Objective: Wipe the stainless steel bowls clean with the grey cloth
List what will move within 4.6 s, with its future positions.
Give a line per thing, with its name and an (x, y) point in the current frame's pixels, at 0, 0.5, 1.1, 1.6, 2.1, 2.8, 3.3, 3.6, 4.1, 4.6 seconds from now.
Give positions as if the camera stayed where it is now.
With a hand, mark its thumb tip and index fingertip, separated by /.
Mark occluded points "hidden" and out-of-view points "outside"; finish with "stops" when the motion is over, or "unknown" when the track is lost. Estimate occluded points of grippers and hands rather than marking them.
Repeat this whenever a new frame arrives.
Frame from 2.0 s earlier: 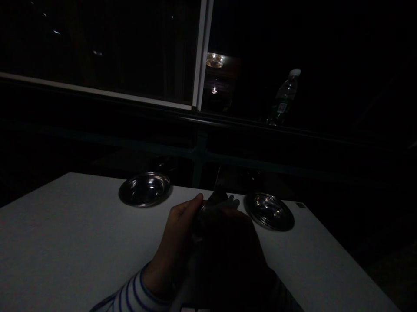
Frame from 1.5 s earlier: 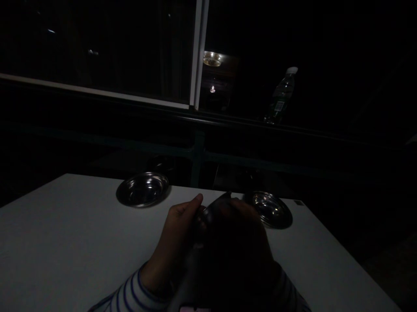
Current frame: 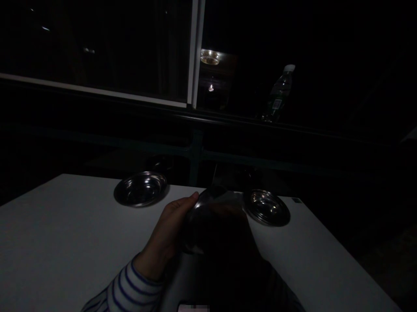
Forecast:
grey cloth: (223, 201) (223, 202) (224, 202) (226, 201) (223, 203) (225, 203) (228, 201) (227, 200) (232, 200) (226, 201)
left hand: (201, 194)/(203, 207) (202, 195)/(204, 206) (205, 195)/(208, 209) (207, 201)/(211, 203) unknown

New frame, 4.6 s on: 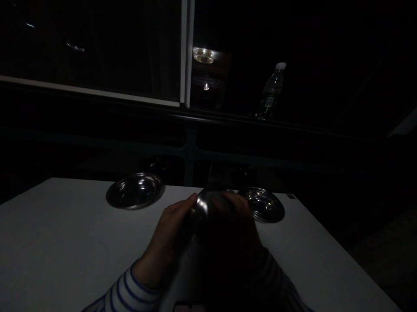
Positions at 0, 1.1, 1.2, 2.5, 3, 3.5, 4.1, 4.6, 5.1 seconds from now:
left hand: (200, 195)/(204, 207) (201, 195)/(201, 214) (202, 196)/(202, 214) (204, 199)/(208, 210) (206, 203)/(209, 210) (201, 193)/(205, 211) unknown
right hand: (212, 220)/(210, 200) (203, 227)/(200, 210) (207, 224)/(204, 207) (208, 220)/(208, 201) (211, 217)/(211, 201) (202, 230)/(198, 214) (214, 219)/(215, 199) (212, 222)/(216, 203) (228, 207)/(223, 192)

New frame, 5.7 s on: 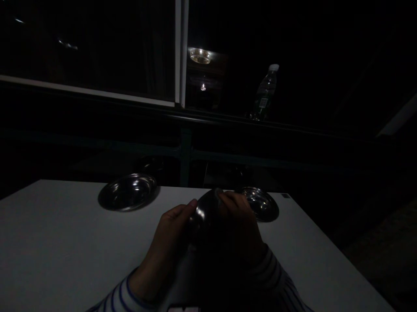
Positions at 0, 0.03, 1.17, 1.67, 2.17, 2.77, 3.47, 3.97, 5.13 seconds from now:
stainless steel bowl: (207, 218) (207, 219) (204, 220) (204, 217) (206, 219) (208, 221) (206, 225) (204, 221) (201, 224)
left hand: (200, 202)/(200, 215) (200, 202)/(200, 215) (194, 197)/(198, 206) (195, 199)/(197, 211) unknown
right hand: (213, 214)/(211, 197) (211, 216)/(210, 198) (204, 223)/(204, 203) (200, 227)/(199, 207) (197, 231)/(195, 215) (217, 214)/(215, 198) (210, 221)/(209, 201) (205, 221)/(204, 205) (204, 224)/(202, 204)

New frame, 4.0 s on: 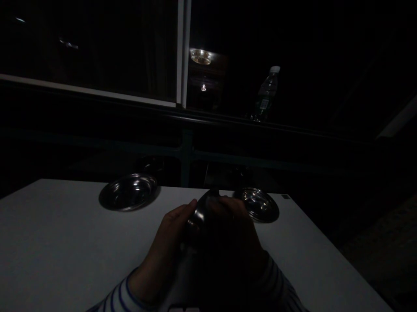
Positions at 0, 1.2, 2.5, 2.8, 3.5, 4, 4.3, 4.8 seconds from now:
grey cloth: (215, 203) (216, 200) (216, 201) (220, 199) (217, 201) (222, 199) stops
right hand: (206, 222)/(205, 206) (205, 224)/(203, 205) (203, 226)/(201, 207) (199, 228)/(197, 212) (196, 229)/(195, 212) (207, 225)/(206, 205) (226, 207)/(218, 194) (215, 218)/(209, 203)

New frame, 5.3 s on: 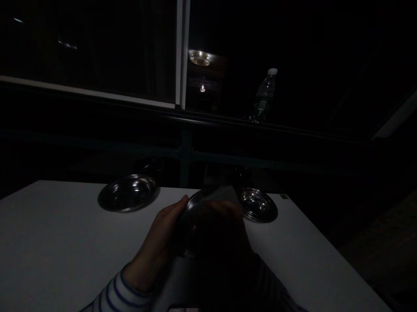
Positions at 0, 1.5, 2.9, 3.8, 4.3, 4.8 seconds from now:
grey cloth: (220, 197) (219, 201) (227, 200) (220, 199) (216, 198) (211, 200)
left hand: (192, 197)/(199, 204) (192, 197)/(192, 221) (194, 199)/(197, 214) (192, 199)/(199, 206) unknown
right hand: (201, 227)/(199, 209) (196, 231)/(194, 215) (226, 205)/(219, 198) (209, 219)/(206, 204) (199, 229)/(196, 213) (192, 234)/(189, 217)

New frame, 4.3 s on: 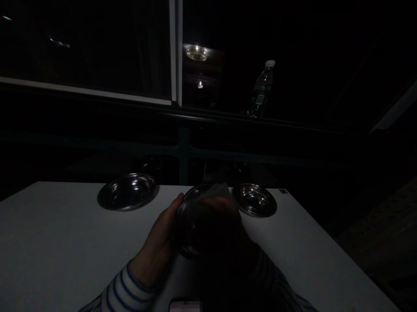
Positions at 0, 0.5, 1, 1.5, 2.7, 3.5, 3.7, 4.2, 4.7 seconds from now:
stainless steel bowl: (199, 220) (199, 218) (198, 214) (199, 221) (199, 221) (199, 222) (196, 216) (196, 231) (189, 257)
grey cloth: (214, 194) (209, 197) (208, 198) (216, 195) (218, 192) (219, 192) (218, 194) (218, 195) (203, 209)
right hand: (198, 226)/(195, 210) (191, 231)/(187, 214) (191, 228)/(189, 213) (199, 226)/(198, 206) (203, 226)/(199, 203) (204, 227)/(199, 203) (215, 215)/(206, 195) (209, 222)/(199, 202) (193, 237)/(182, 218)

